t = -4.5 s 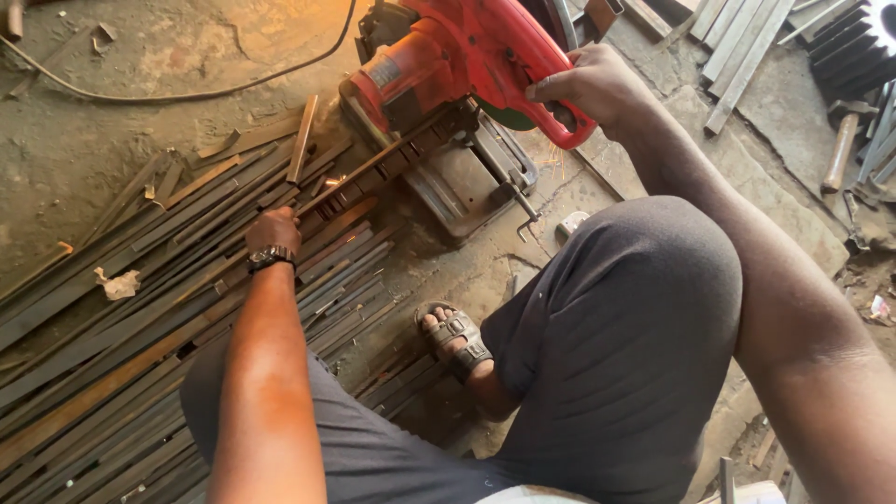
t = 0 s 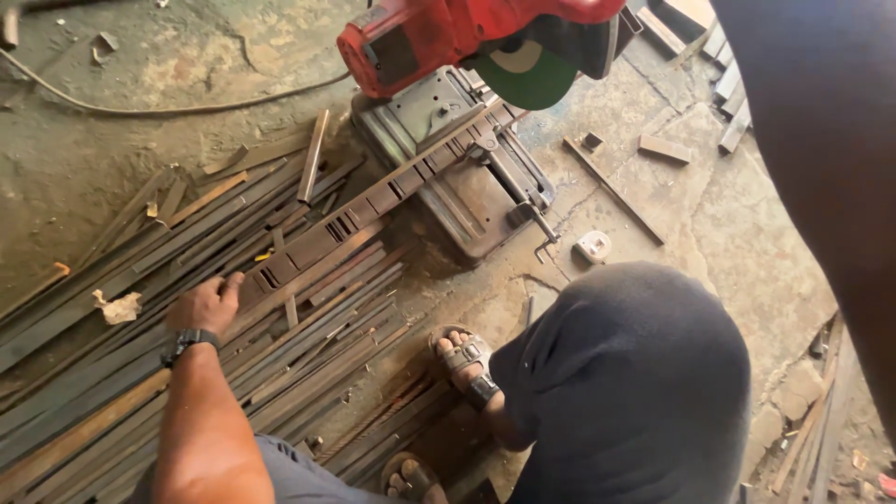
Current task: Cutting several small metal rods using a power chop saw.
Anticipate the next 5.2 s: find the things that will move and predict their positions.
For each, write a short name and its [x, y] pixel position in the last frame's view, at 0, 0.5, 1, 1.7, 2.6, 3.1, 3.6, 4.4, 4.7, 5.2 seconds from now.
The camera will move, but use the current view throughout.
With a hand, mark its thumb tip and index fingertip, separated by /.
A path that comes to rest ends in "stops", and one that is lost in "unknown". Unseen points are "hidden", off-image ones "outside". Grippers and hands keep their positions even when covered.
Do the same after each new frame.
red chop saw: hidden hidden hidden [501, 70] [495, 86] [490, 89] [489, 87] stops
left hand: [237, 273]/[222, 285] [238, 271]/[221, 289] [238, 274]/[221, 280] [241, 280]/[220, 286] [242, 277]/[224, 288] [259, 278]/[241, 280] [264, 271]/[259, 261] stops

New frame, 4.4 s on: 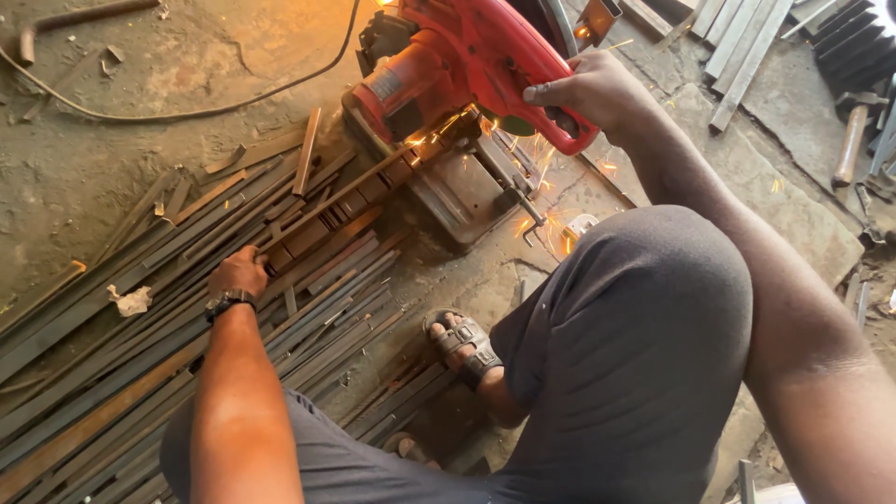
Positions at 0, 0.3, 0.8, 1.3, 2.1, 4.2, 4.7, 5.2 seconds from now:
red chop saw: [469, 59] [470, 58] [471, 58] [471, 58] [472, 60] hidden hidden [432, 25]
thin square metal rod: [330, 200] [329, 201] [331, 200] [330, 200] [331, 203] [349, 167] [361, 167] [361, 177]
left hand: [261, 258]/[257, 251] [262, 258]/[256, 251] [260, 260]/[257, 251] [262, 259]/[256, 251] [262, 259]/[259, 251] [359, 174]/[352, 178] [397, 152]/[388, 162] [402, 156]/[388, 161]

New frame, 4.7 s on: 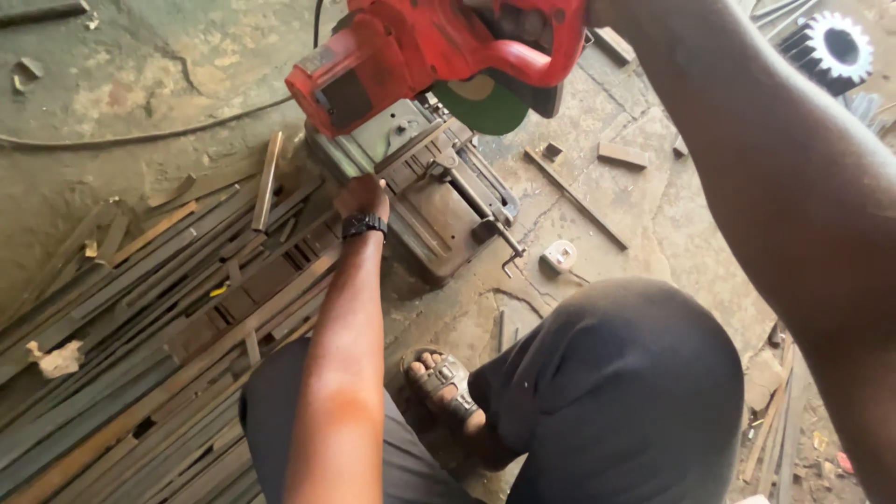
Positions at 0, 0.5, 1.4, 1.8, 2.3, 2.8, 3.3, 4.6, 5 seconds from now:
red chop saw: hidden [435, 71] [454, 103] [458, 105] [466, 111] stops
thin square metal rod: [343, 196] [343, 206] [323, 229] stops
left hand: [381, 180]/[371, 190] [385, 184]/[370, 189] [388, 188]/[365, 184] [348, 212]/[341, 206] [326, 235]/[318, 233] stops

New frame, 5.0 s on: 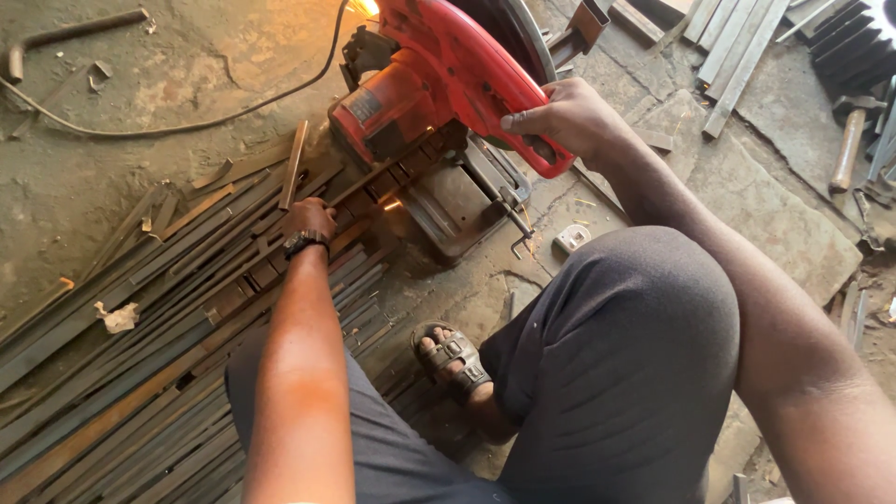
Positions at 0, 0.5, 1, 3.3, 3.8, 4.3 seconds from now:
red chop saw: [451, 77] [450, 77] [450, 80] hidden hidden [430, 44]
thin square metal rod: [336, 200] [336, 200] [336, 201] [346, 181] [346, 198] [335, 192]
left hand: [330, 210]/[325, 208] [332, 211]/[324, 208] [333, 211]/[322, 209] [348, 187]/[337, 194] [398, 162]/[383, 166] [332, 202]/[323, 205]

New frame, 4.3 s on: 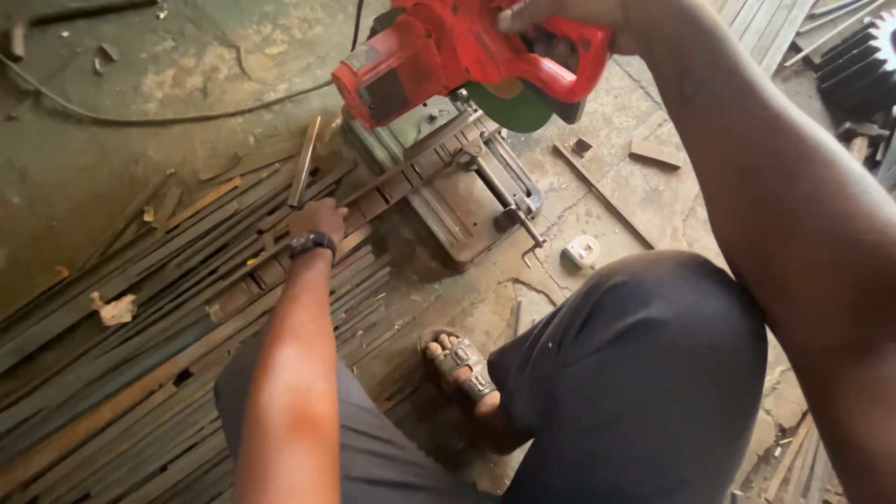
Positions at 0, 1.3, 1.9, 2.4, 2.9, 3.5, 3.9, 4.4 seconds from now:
red chop saw: [473, 56] [469, 89] [467, 85] [467, 86] [469, 88] [470, 90] [467, 91] [464, 94]
left hand: [347, 207]/[336, 210] [337, 222]/[325, 218] stops
right hand: [511, 39]/[517, 37] [524, 129]/[538, 140] [521, 131]/[532, 141] [524, 133]/[533, 141] [526, 139]/[541, 149] [527, 142]/[535, 148] [526, 146]/[537, 151] [529, 146]/[540, 154]

